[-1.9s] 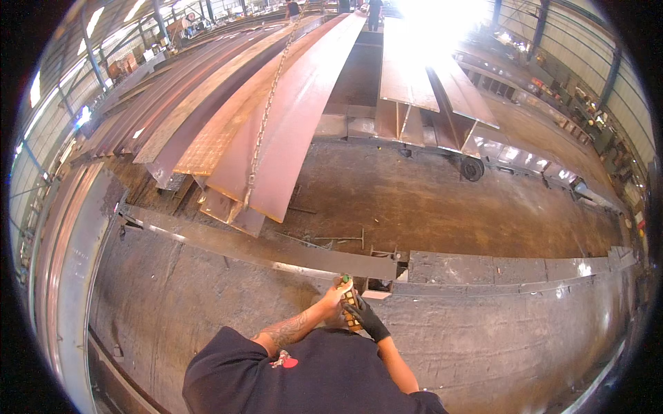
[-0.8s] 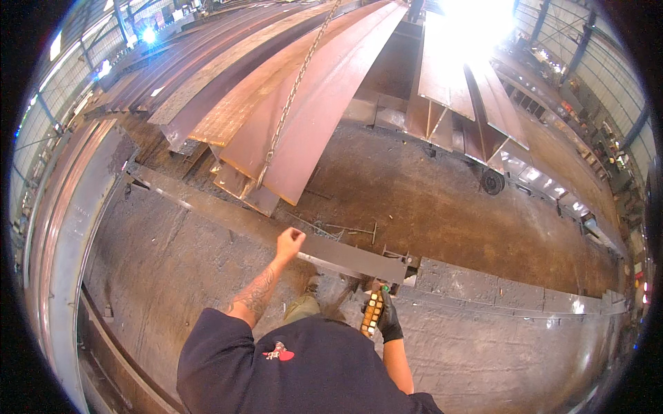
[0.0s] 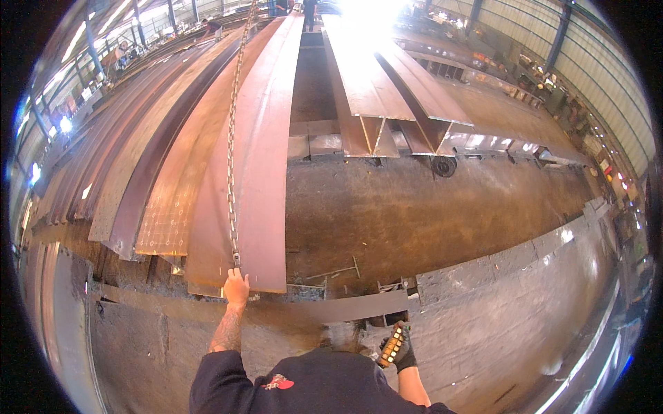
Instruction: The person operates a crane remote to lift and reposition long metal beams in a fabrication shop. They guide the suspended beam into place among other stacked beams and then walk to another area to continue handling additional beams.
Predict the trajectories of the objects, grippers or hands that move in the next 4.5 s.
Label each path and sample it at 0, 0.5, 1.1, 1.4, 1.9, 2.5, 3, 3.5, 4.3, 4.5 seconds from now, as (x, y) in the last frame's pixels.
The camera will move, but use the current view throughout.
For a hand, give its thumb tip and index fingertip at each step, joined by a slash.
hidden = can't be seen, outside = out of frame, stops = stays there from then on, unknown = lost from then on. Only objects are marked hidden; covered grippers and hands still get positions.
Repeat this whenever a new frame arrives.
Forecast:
yellow crane remote control: (392, 346) (390, 342) (402, 347) (404, 344) (401, 350) (410, 353) (409, 362) (406, 359) (400, 352) (399, 353)
plain reddish steel I-beam: (252, 166) (264, 161) (270, 183) (285, 165) (313, 153) (357, 157) (378, 159) (375, 160) (351, 162) (346, 162)
steel lifting hook on chain: (236, 263) (245, 263) (262, 264) (275, 260) (314, 250) (374, 256) (399, 255) (389, 256) (349, 258) (341, 259)
left hand: (248, 276)/(238, 273) (250, 279)/(239, 279) (259, 277)/(249, 277) (269, 272)/(258, 271) (299, 263)/(286, 263) (345, 265)/(331, 265) (367, 266)/(352, 266) (357, 269)/(342, 269) (320, 274)/(308, 281) (314, 274)/(302, 282)
right hand: (402, 326)/(394, 328) (396, 331)/(389, 331) (402, 346)/(401, 340) (405, 343)/(397, 342) (413, 337)/(400, 338) (419, 341)/(411, 343) (419, 348)/(409, 352) (413, 346)/(407, 349) (405, 339)/(401, 341) (404, 341)/(401, 343)

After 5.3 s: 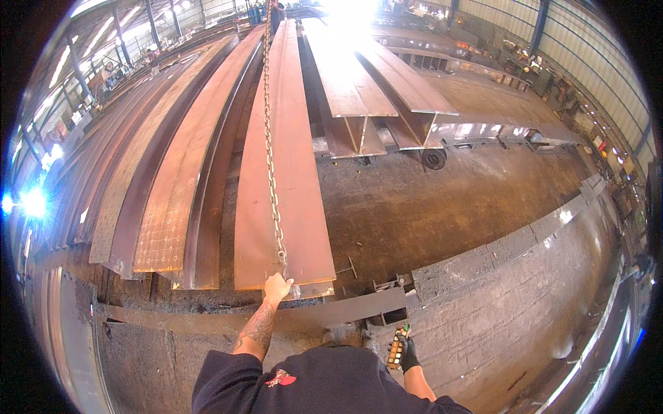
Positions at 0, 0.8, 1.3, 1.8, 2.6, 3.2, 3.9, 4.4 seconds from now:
yellow crane remote control: (397, 349) (399, 371) (393, 361) (392, 375) (395, 382) (400, 411) outside outside
plain reddish steel I-beam: (282, 166) (278, 168) (281, 172) (281, 192) (281, 177) (281, 167) (268, 180) (268, 180)
steel lifting hook on chain: (283, 265) (286, 265) (286, 266) (285, 266) (288, 263) (287, 263) (245, 252) (210, 265)
left hand: (292, 281)/(280, 280) (294, 281)/(282, 280) (294, 281)/(282, 277) (294, 278)/(282, 281) (293, 275)/(286, 277) (293, 278)/(287, 279) (248, 268)/(240, 265) (210, 277)/(204, 272)
right hand: (399, 336)/(399, 337) (392, 372)/(393, 367) (387, 355)/(397, 353) (387, 370)/(397, 370) (388, 377)/(398, 373) (390, 413)/(396, 409) outside outside

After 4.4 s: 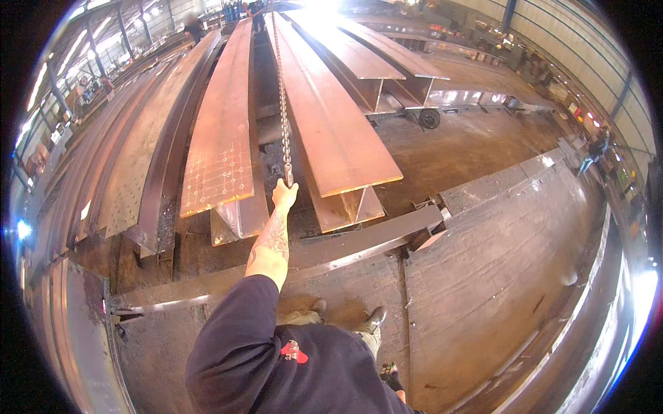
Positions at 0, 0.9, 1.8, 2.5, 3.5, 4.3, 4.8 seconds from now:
yellow crane remote control: (388, 373) hidden (261, 402) (297, 370) (349, 277) (337, 308) (328, 286)
steel lifting hook on chain: (288, 180) (220, 204) (177, 237) (208, 242) (230, 228) (226, 226) (216, 214)
left hand: (297, 184)/(285, 185) (223, 210)/(214, 211) (175, 238)/(177, 238) (208, 243)/(209, 243) (236, 246)/(240, 247) (228, 225)/(227, 228) (227, 228)/(227, 226)
right hand: (385, 369)/(392, 362) (319, 406)/(328, 398) (252, 401)/(264, 390) (288, 371)/(297, 357) (344, 282)/(347, 272) (326, 307)/(331, 298) (319, 288)/(323, 275)

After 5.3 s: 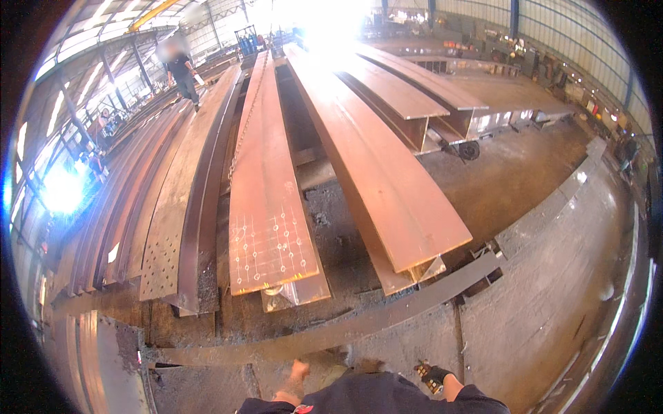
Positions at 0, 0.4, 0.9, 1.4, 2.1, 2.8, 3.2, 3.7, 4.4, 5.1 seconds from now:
yellow crane remote control: (429, 378) (441, 380) (435, 367) (440, 373) (437, 374) (439, 378) (439, 373) (438, 370) (438, 367) (431, 357)
left hand: (308, 366)/(299, 358) (340, 370)/(330, 362) (350, 366)/(339, 359) (301, 348)/(272, 345) (239, 328)/(211, 344) (233, 338)/(210, 358) (306, 351)/(274, 349) (326, 381)/(299, 375) (340, 377)/(319, 369) (362, 363)/(357, 361)
right hand: (421, 379)/(419, 369) (434, 383)/(438, 370) (429, 372)/(430, 361) (433, 376)/(433, 364) (429, 377)/(426, 367) (431, 379)/(427, 367) (431, 375)/(429, 363) (430, 374)/(426, 363) (434, 369)/(432, 359) (426, 360)/(425, 347)

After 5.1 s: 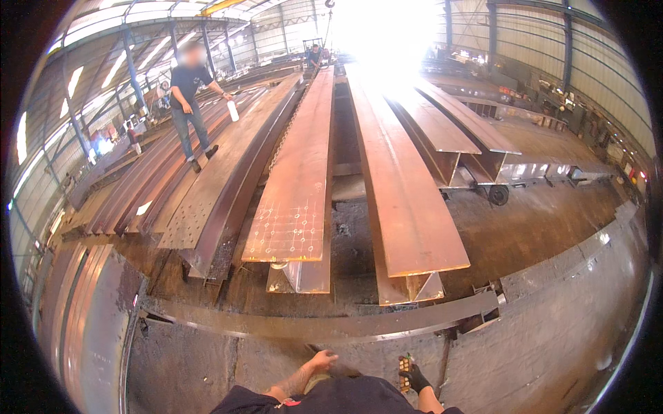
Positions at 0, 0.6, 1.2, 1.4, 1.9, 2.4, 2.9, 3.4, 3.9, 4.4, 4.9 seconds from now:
yellow crane remote control: (405, 374) (361, 352) (358, 350) (355, 351) (357, 353) (371, 347) (392, 351) (400, 367) (391, 389) (384, 372) (337, 285)
left hand: (338, 356)/(335, 355) (353, 335)/(365, 340) (351, 333)/(358, 336) (349, 333)/(357, 337) (359, 335)/(360, 335) (348, 339)/(356, 345) (327, 344)/(328, 349) (300, 307)/(302, 306) (289, 276)/(289, 275) (295, 293)/(296, 294) (334, 292)/(342, 289)
right hand: (399, 375)/(403, 363) (357, 355)/(360, 334) (355, 355)/(356, 334) (352, 354)/(355, 332) (354, 350)/(355, 330) (370, 333)/(364, 335) (398, 329)/(390, 332) (403, 346)/(399, 352) (386, 376)/(389, 382) (383, 360)/(385, 356) (336, 294)/(344, 282)

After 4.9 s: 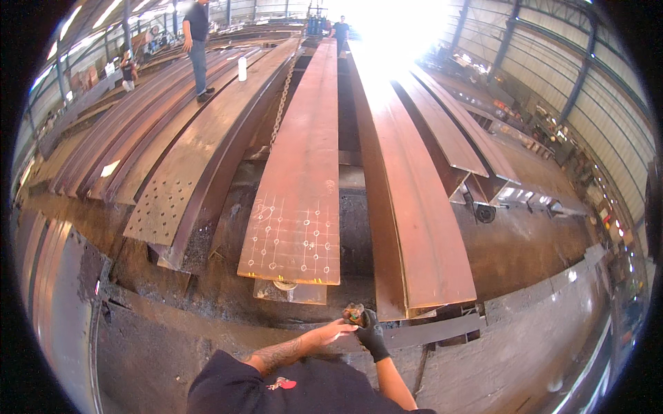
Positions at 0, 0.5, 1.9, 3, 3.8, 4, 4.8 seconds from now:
yellow crane remote control: (354, 316) (341, 326) (328, 329) (295, 328) (266, 324) (266, 326) (293, 340)
left hand: (354, 327)/(359, 320) (343, 320)/(344, 317) (329, 323)/(332, 322) (297, 322)/(299, 322) (267, 313)/(272, 314) (266, 314)/(271, 315) (274, 313)/(280, 322)
right hand: (352, 324)/(360, 312) (339, 340)/(352, 313) (328, 338)/(338, 322) (292, 334)/(305, 317) (259, 325)/(274, 311) (257, 326)/(273, 313) (290, 337)/(295, 331)

